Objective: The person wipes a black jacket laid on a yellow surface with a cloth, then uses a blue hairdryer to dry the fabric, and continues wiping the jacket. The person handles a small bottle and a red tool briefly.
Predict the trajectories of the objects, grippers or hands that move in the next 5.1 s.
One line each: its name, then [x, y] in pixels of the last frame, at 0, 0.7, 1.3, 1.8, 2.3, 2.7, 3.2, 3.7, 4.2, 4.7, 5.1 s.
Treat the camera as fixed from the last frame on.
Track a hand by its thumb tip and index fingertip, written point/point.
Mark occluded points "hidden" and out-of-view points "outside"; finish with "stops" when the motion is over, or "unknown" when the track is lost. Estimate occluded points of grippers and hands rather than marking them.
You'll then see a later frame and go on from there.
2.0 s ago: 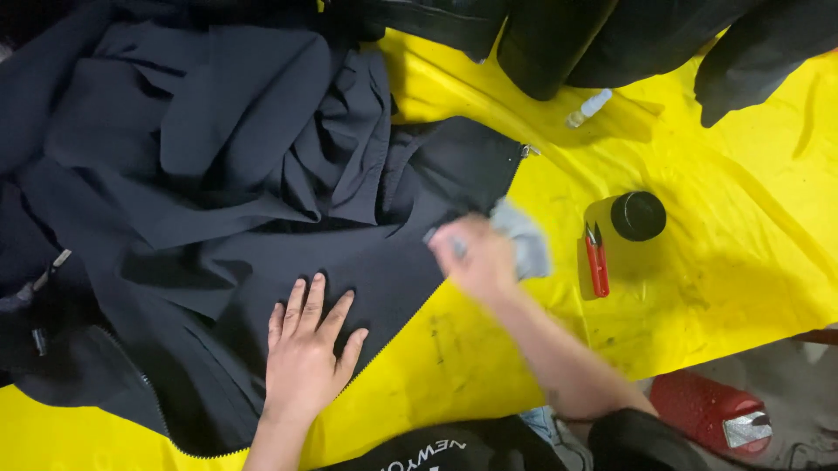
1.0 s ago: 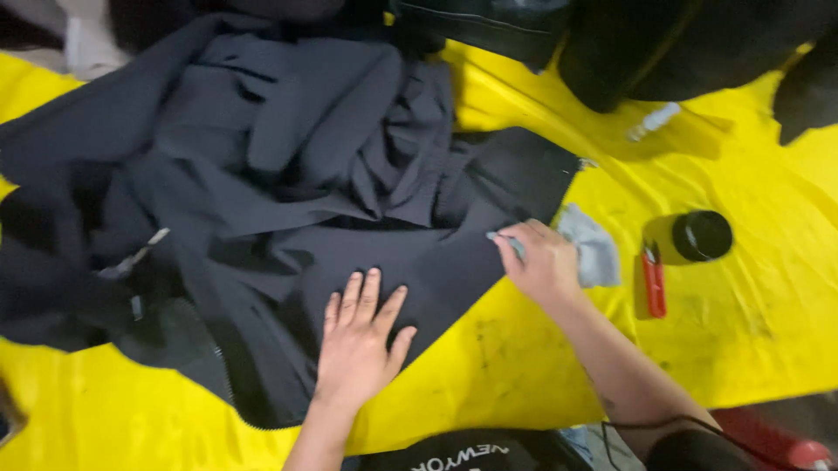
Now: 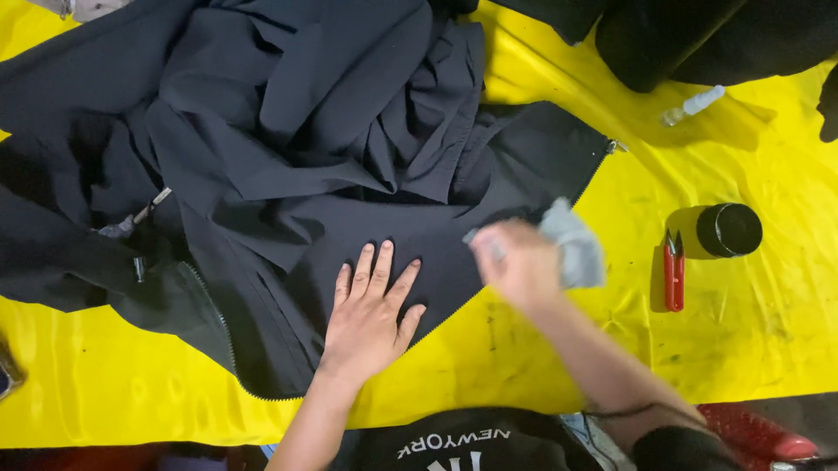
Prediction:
gray-blue cloth: [572, 246] [606, 242] [617, 237] [621, 242] [547, 243] [593, 231] [643, 233] [557, 249] [562, 247] [638, 218] [576, 238]
left hand: [421, 307]/[418, 266] [422, 306]/[420, 265] [421, 307]/[418, 264] [421, 306]/[417, 264] [420, 307]/[413, 262] [419, 309]/[404, 263] [313, 300]/[266, 256] [440, 277]/[432, 234] [443, 280]/[430, 237] [442, 281]/[429, 237] [437, 293]/[426, 249]
right hand: [475, 244]/[478, 241] [516, 227]/[517, 220] [522, 221]/[525, 214] [527, 222]/[531, 217] [450, 250]/[455, 243] [501, 207]/[511, 203] [552, 202]/[557, 198] [465, 263]/[461, 256] [470, 258]/[471, 248] [547, 190]/[553, 187] [483, 245]/[490, 241]

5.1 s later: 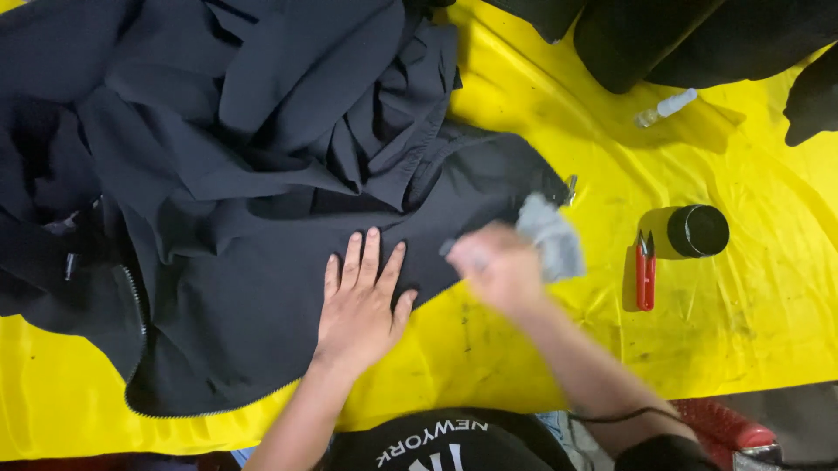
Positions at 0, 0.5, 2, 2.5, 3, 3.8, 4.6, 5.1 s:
gray-blue cloth: [551, 238] [540, 236] [560, 213] [566, 209] [534, 226] [579, 239] [554, 267] [508, 266]
left hand: [412, 294]/[402, 249] [407, 313]/[391, 263] stops
right hand: [459, 245]/[466, 241] [446, 234]/[451, 229] [466, 214]/[465, 210] [477, 201]/[479, 202] [452, 246]/[453, 243] [482, 235]/[485, 231] [461, 273]/[463, 276] [411, 286]/[413, 285]

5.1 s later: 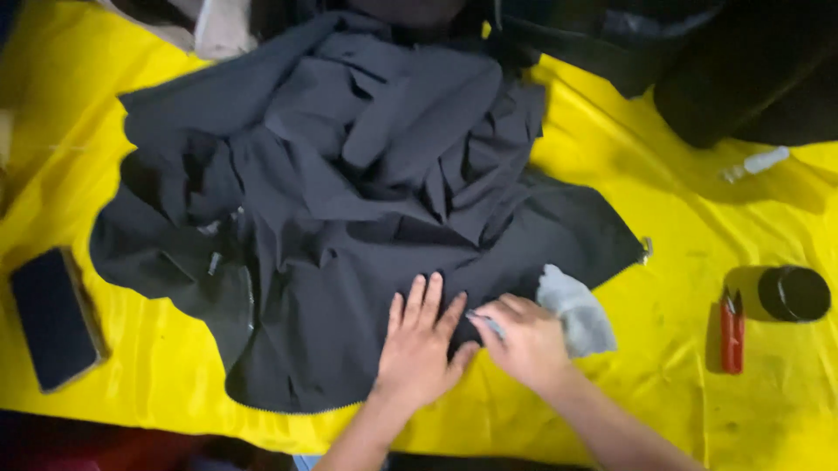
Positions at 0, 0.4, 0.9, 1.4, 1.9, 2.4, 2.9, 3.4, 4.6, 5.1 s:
gray-blue cloth: [577, 311] [603, 295] [646, 292] [611, 276] [585, 311] [583, 328] [613, 319] [652, 318] [668, 315] [692, 313]
right hand: [479, 320]/[481, 320] [509, 301]/[513, 295] [549, 260]/[553, 261] [517, 256]/[523, 256] [491, 312]/[493, 309] [495, 334]/[496, 326] [522, 316]/[521, 311] [550, 299]/[550, 295] [573, 290]/[574, 291] [606, 274]/[610, 275]

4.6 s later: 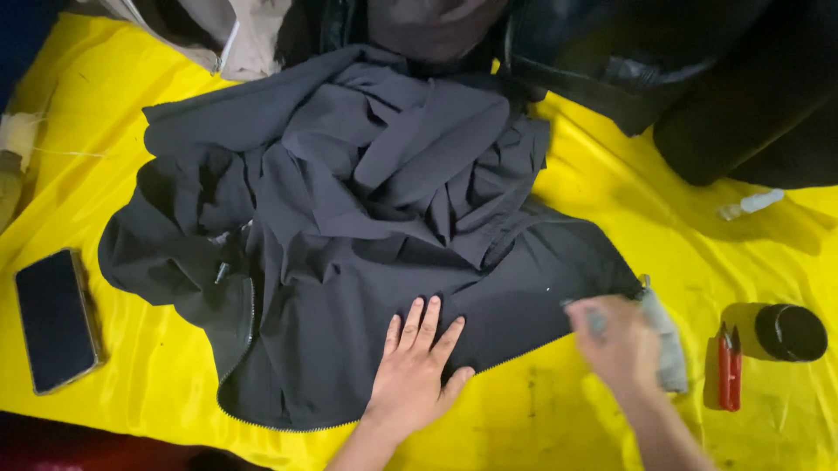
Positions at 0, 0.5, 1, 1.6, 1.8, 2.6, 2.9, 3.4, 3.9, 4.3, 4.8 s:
gray-blue cloth: [663, 341] [687, 341] [623, 346] [589, 332] [655, 326] [627, 309] [581, 313] [571, 334] [638, 314] [593, 323] [576, 344]
right hand: [570, 312]/[571, 313] [603, 298]/[606, 299] [536, 341]/[531, 335] [500, 332]/[501, 328] [572, 277]/[576, 282] [537, 277]/[542, 276] [486, 306]/[493, 312] [478, 334]/[483, 334] [557, 281]/[558, 283] [508, 310]/[514, 308] [487, 356]/[492, 354]

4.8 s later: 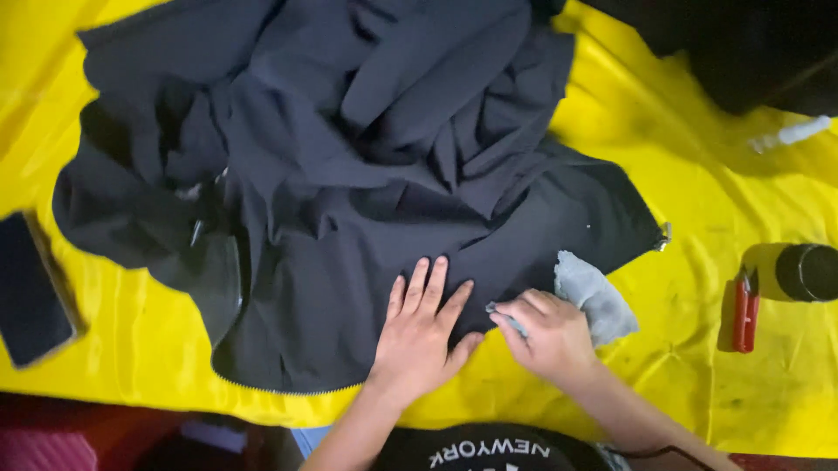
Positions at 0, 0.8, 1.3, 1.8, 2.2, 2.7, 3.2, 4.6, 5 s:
gray-blue cloth: [593, 298] [647, 294] [609, 311] [681, 275] [685, 278] [595, 300] [639, 288] [601, 250] [581, 254]
left hand: [477, 337]/[469, 285] [484, 336]/[471, 286] [481, 340]/[470, 291] [480, 339]/[471, 291] [480, 338]/[471, 289] [478, 338]/[470, 289] [480, 339]/[471, 289] [485, 338]/[475, 286] [481, 304]/[468, 269]
right hand: [498, 313]/[503, 311] [543, 291]/[542, 285] [514, 318]/[511, 309] [590, 256]/[586, 256] [600, 245]/[606, 261] [495, 309]/[497, 312] [546, 283]/[539, 278] [495, 245]/[500, 248] [487, 251]/[484, 245]

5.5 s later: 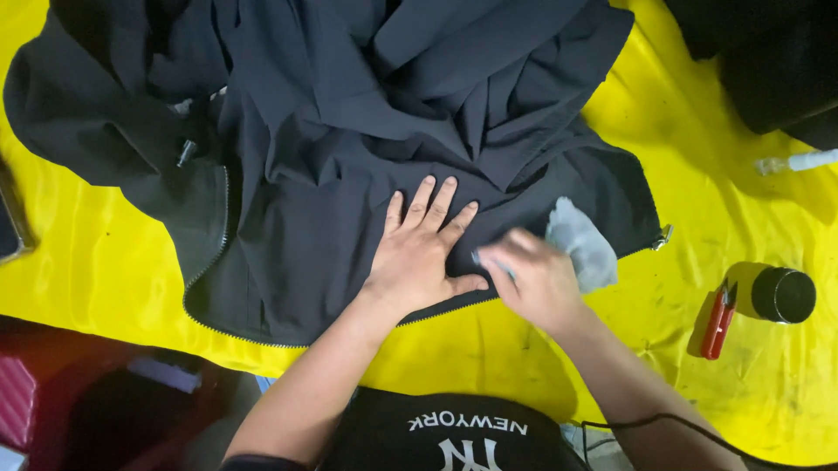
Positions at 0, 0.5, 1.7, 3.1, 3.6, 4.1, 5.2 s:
gray-blue cloth: [580, 246] [574, 247] [647, 289] [645, 304] stops
left hand: [489, 283]/[475, 206] [486, 291]/[474, 208] [485, 285]/[479, 212] [483, 282]/[476, 213] [483, 285]/[478, 214] [490, 278]/[477, 215] [479, 393]/[474, 308]
right hand: [485, 264]/[480, 258] [471, 258]/[472, 253] [553, 261]/[555, 253] unknown

